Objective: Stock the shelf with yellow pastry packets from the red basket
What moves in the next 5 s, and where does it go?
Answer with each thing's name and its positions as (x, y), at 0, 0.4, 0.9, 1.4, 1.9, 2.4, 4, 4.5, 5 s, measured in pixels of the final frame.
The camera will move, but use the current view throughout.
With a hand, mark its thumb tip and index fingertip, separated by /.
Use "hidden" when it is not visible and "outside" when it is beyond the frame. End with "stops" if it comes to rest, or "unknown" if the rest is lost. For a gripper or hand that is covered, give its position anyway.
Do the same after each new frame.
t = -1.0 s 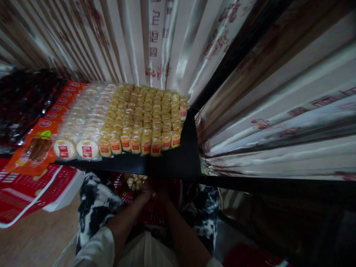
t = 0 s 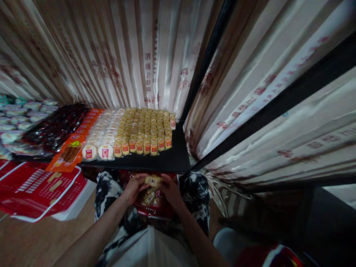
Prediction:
yellow pastry packet with red label: (153, 181) (158, 176) (160, 168) (167, 155) (179, 124) (176, 126) (173, 125) stops
left hand: (146, 180)/(147, 176) (153, 177)/(150, 175) (153, 170)/(156, 169) (164, 153)/(169, 149) (174, 121)/(181, 118) (174, 126)/(177, 128) (179, 160)/(185, 155) (152, 189)/(157, 188) (152, 198)/(156, 198)
right hand: (160, 185)/(160, 176) (166, 178)/(163, 173) (170, 168)/(167, 167) (169, 161)/(169, 152) (180, 129)/(181, 124) (178, 128)/(178, 125) unknown

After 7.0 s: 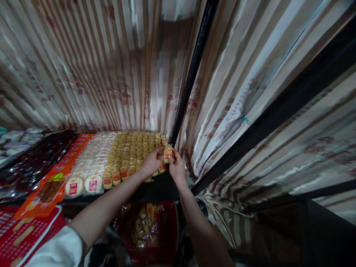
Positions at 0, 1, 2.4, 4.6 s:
left hand: (163, 157)/(165, 149) (168, 152)/(170, 154) (169, 168)/(174, 163) (146, 217)/(146, 215)
right hand: (169, 156)/(170, 148) (167, 152)/(169, 146) (171, 161)/(173, 155) (145, 209)/(146, 211)

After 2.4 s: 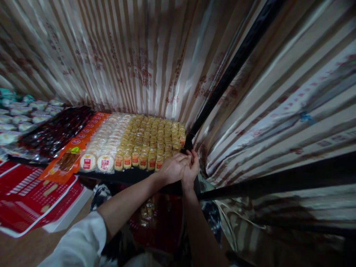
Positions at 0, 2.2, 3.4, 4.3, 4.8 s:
yellow pastry packet with red label: hidden hidden (177, 179) (189, 146) (185, 147)
left hand: (186, 165)/(193, 160) (152, 204)/(152, 202) (176, 176)/(173, 172) (180, 151)/(186, 148) (182, 151)/(189, 153)
right hand: (189, 157)/(192, 150) (153, 197)/(152, 199) (176, 186)/(181, 172) (188, 150)/(193, 146) (187, 150)/(185, 148)

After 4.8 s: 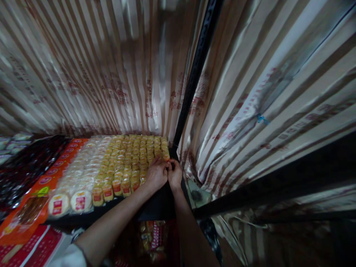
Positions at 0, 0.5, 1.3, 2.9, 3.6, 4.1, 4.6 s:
yellow pastry packet with red label: hidden hidden hidden hidden (144, 240) (145, 242) (158, 242)
left hand: (164, 168)/(171, 168) (171, 168)/(172, 167) (173, 191)/(179, 176) unknown
right hand: (171, 164)/(169, 162) (169, 167)/(168, 163) (177, 172)/(173, 167) (140, 240)/(141, 241) (149, 243)/(149, 238) (156, 252)/(153, 240) (165, 237)/(158, 232)

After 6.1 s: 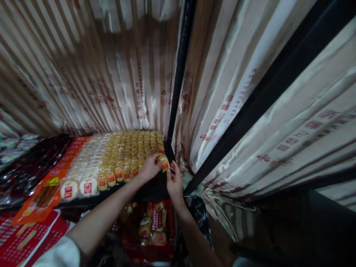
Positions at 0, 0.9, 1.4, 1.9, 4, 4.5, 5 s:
yellow pastry packet with red label: (164, 162) (164, 152) (164, 155) hidden (163, 155) stops
left hand: (161, 162)/(164, 155) (161, 151)/(163, 149) (164, 154)/(164, 156) (163, 155)/(163, 156) (147, 234)/(150, 231) (152, 235)/(155, 229) (147, 235)/(150, 231)
right hand: (169, 170)/(172, 161) (168, 164)/(166, 155) (168, 167)/(165, 157) (167, 167)/(164, 157) unknown

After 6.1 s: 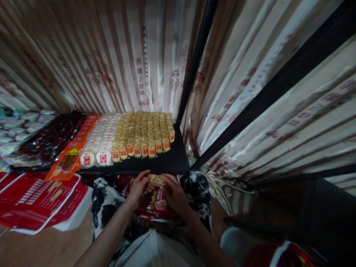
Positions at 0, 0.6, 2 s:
yellow pastry packet with red label: (156, 180) (163, 176) (174, 141)
left hand: (151, 178)/(150, 172) (159, 172)/(159, 170) (169, 153)/(173, 145)
right hand: (163, 187)/(160, 177) (171, 175)/(166, 180) (173, 145)/(176, 140)

